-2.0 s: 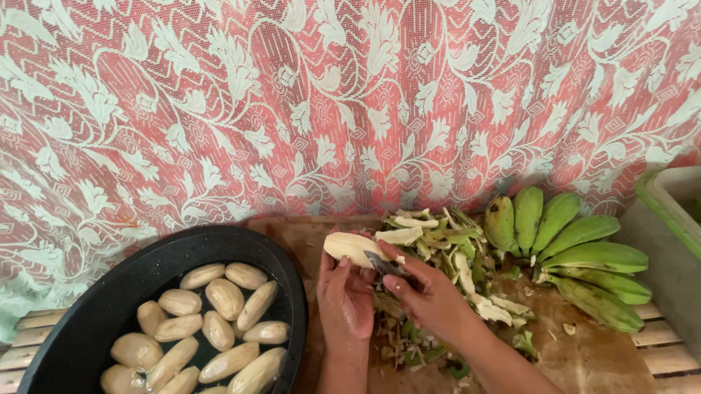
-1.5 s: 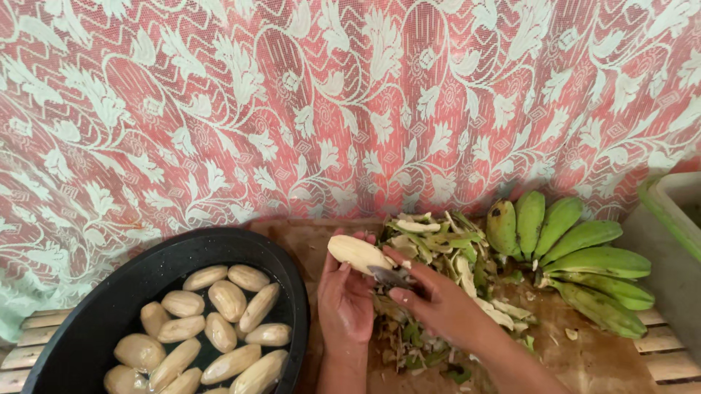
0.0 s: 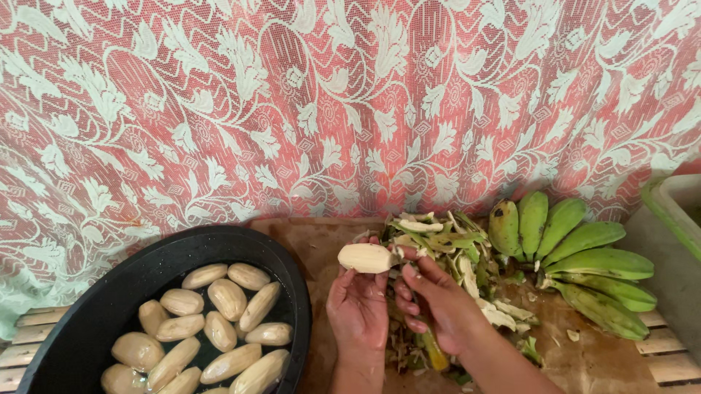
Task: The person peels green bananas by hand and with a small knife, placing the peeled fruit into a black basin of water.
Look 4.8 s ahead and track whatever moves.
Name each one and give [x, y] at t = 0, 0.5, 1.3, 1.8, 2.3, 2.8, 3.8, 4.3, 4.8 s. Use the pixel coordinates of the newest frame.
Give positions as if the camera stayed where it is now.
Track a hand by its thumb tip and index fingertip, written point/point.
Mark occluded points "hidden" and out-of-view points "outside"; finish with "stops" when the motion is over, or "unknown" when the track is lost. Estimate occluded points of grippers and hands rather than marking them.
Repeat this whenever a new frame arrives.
peeled banana: [365, 258] [364, 258] [379, 264] [390, 271] [395, 281] [379, 270] [380, 270] [384, 269] [391, 279]
small yellow-handled knife: [414, 302] [404, 288] [414, 284] [420, 285] [435, 267] [418, 286] [417, 296] [414, 300] [436, 259]
left hand: [351, 270]/[356, 242] [344, 259]/[356, 235] [359, 258]/[373, 234] [370, 263]/[388, 242] [379, 268]/[399, 248] [359, 262]/[378, 247] [362, 261]/[382, 251] [366, 262]/[382, 246] [371, 265]/[393, 253]
right hand: [407, 271]/[399, 253] [395, 304]/[388, 260] [405, 296]/[395, 248] [415, 295]/[407, 240] [423, 275]/[417, 249] [410, 296]/[407, 247] [409, 301]/[405, 242] [408, 310]/[405, 245] [416, 275]/[409, 236]

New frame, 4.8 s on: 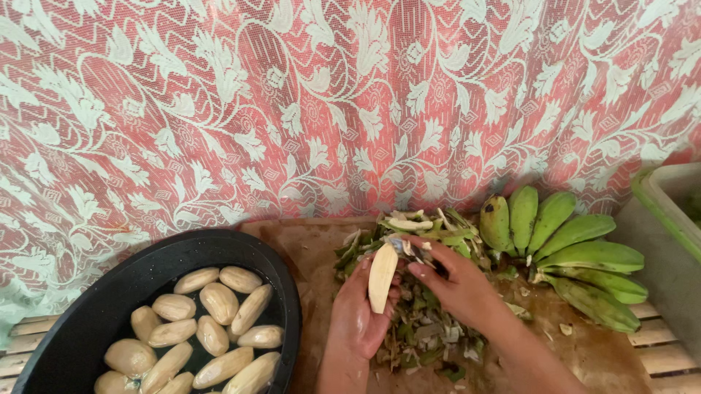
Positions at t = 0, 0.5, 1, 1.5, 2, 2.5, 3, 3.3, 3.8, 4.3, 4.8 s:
small yellow-handled knife: [425, 256] [413, 281] [421, 272] [416, 279] [428, 258] [430, 261] [429, 265] [420, 280] [426, 269] [418, 283] [409, 303]
right hand: [406, 272]/[399, 234] [409, 297]/[415, 239] [407, 297]/[406, 243] [404, 290]/[400, 239] [420, 275]/[416, 246] [415, 272]/[407, 241] [421, 282]/[413, 250] [406, 301]/[398, 250] [414, 285]/[405, 250] [406, 295]/[403, 230] [409, 306]/[400, 242]

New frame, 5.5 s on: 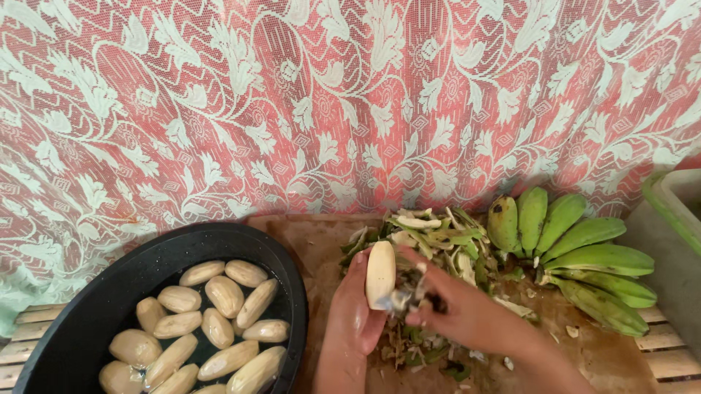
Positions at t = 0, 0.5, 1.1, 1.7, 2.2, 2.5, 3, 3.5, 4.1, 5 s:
peeled banana: [380, 275] [385, 278] [391, 289] [383, 282] [390, 285] [391, 292] [385, 283] [392, 287] [375, 274] [390, 291]
small yellow-handled knife: [418, 300] [413, 301] [427, 282] [440, 260] [419, 284] [426, 273] [438, 268] [428, 275] [404, 313] [425, 280]
left hand: [359, 256]/[379, 247] [366, 260]/[386, 255] [373, 263]/[396, 261] [369, 257]/[390, 260] [374, 263]/[391, 258] [375, 266]/[387, 262] [371, 261]/[390, 253] [377, 262]/[393, 259] [356, 256]/[381, 260] [377, 264]/[395, 260]
right hand: [413, 309]/[413, 247] [411, 320]/[402, 246] [417, 301]/[404, 256] [434, 267]/[421, 237] [405, 296]/[401, 238] [411, 290]/[400, 252] [432, 270]/[417, 243] [420, 287]/[413, 255] [393, 328]/[389, 250] [406, 302]/[401, 249]

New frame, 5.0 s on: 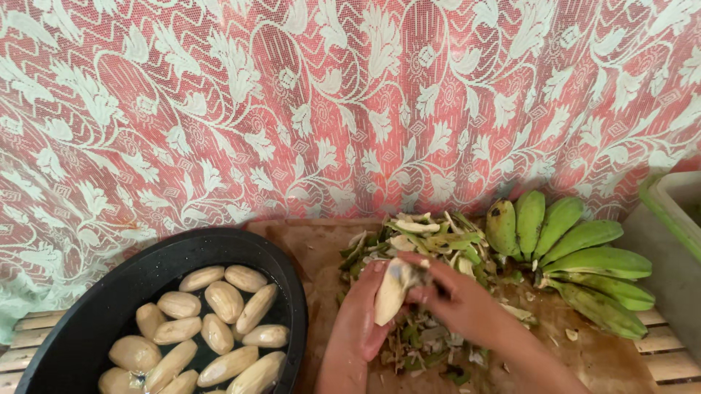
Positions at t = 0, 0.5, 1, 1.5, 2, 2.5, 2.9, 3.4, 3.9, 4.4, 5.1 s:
peeled banana: [391, 291] [391, 288] [388, 285] [269, 261] [263, 303] stops
small yellow-handled knife: [425, 280] [429, 270] [422, 283] [416, 276] [537, 226] [582, 231] [577, 226] [428, 269] [437, 252] [391, 256] [403, 251]
single green banana: [601, 311] [601, 311] [601, 311] [601, 311] [601, 311] [612, 305] [460, 249] [352, 242] [356, 243] [362, 253] [350, 260]
left hand: [377, 264]/[395, 261] [376, 259]/[397, 257] [368, 265]/[383, 254] [285, 258]/[264, 243] [499, 294]/[502, 286] [620, 340]/[635, 325] [463, 266]/[432, 240] [342, 249]/[342, 235] [346, 244]/[351, 239] [346, 247]/[358, 247] [348, 250]/[355, 246]
right hand: [406, 303]/[401, 250] [418, 287]/[409, 247] [417, 297]/[423, 240] [414, 289]/[415, 260] [532, 229]/[537, 231] [566, 261]/[590, 199] [565, 252]/[587, 205] [426, 295]/[432, 268] [426, 271]/[442, 245] [390, 271]/[386, 228] [393, 266]/[387, 251]

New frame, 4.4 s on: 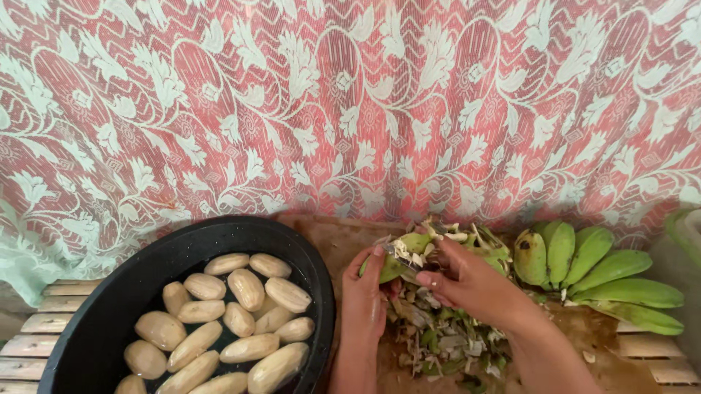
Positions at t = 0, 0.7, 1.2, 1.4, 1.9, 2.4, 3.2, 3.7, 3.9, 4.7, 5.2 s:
small yellow-handled knife: [422, 264] [433, 260] [439, 264] [433, 274] [483, 229] [475, 253] [421, 271] [465, 263] [466, 252] [413, 278] [416, 283]
single green banana: [399, 256] [387, 261] [387, 256] [384, 260] [399, 270] [401, 260] [400, 263] [386, 254] [377, 253] [366, 252] [376, 251]
left hand: [377, 249]/[388, 251] [380, 252]/[385, 250] [360, 251]/[370, 246] [357, 249]/[383, 246] [412, 263]/[390, 248] [419, 271]/[393, 236] [400, 275]/[387, 243] [396, 263]/[385, 242] [363, 252]/[372, 239] [364, 255]/[367, 242] [371, 254]/[380, 243]
right hand: [420, 277]/[417, 236] [423, 273]/[416, 258] [428, 260]/[436, 268] [419, 268]/[424, 273] [473, 227]/[479, 242] [454, 261]/[487, 246] [413, 271]/[409, 247] [460, 230]/[443, 230] [445, 248]/[452, 222] [401, 280]/[393, 256] [409, 279]/[398, 252]

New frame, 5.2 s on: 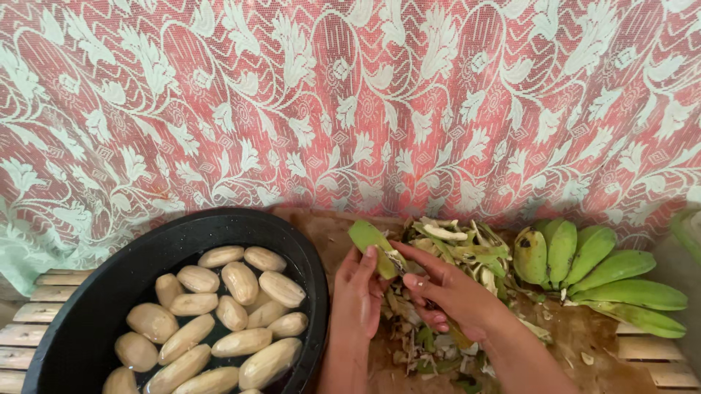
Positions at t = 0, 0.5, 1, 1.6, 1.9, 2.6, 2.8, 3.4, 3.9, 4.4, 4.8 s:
small yellow-handled knife: [414, 280] [419, 280] [427, 270] [434, 277] [442, 279] [422, 281] [436, 281] [419, 278] [460, 265] [422, 270] [444, 280]
single green banana: [372, 247] [376, 248] [391, 247] [399, 255] [404, 259] [382, 247] [386, 249] [381, 247] [392, 253] [401, 251] [399, 255]
left hand: [368, 251]/[377, 239] [375, 256]/[372, 234] [397, 259]/[382, 226] [401, 268]/[389, 232] [408, 279]/[396, 235] [380, 256]/[366, 229] [383, 259]/[375, 229] [393, 259]/[380, 234] [394, 262]/[384, 234] [406, 270]/[394, 234] [401, 270]/[389, 236]
right hand: [407, 277]/[396, 249] [416, 264]/[403, 248] [421, 263]/[413, 244] [424, 269]/[411, 240] [436, 258]/[423, 247] [415, 280]/[413, 243] [427, 267]/[417, 244] [406, 269]/[403, 242] [436, 259]/[454, 229] [419, 266]/[413, 236] [434, 255]/[421, 240]

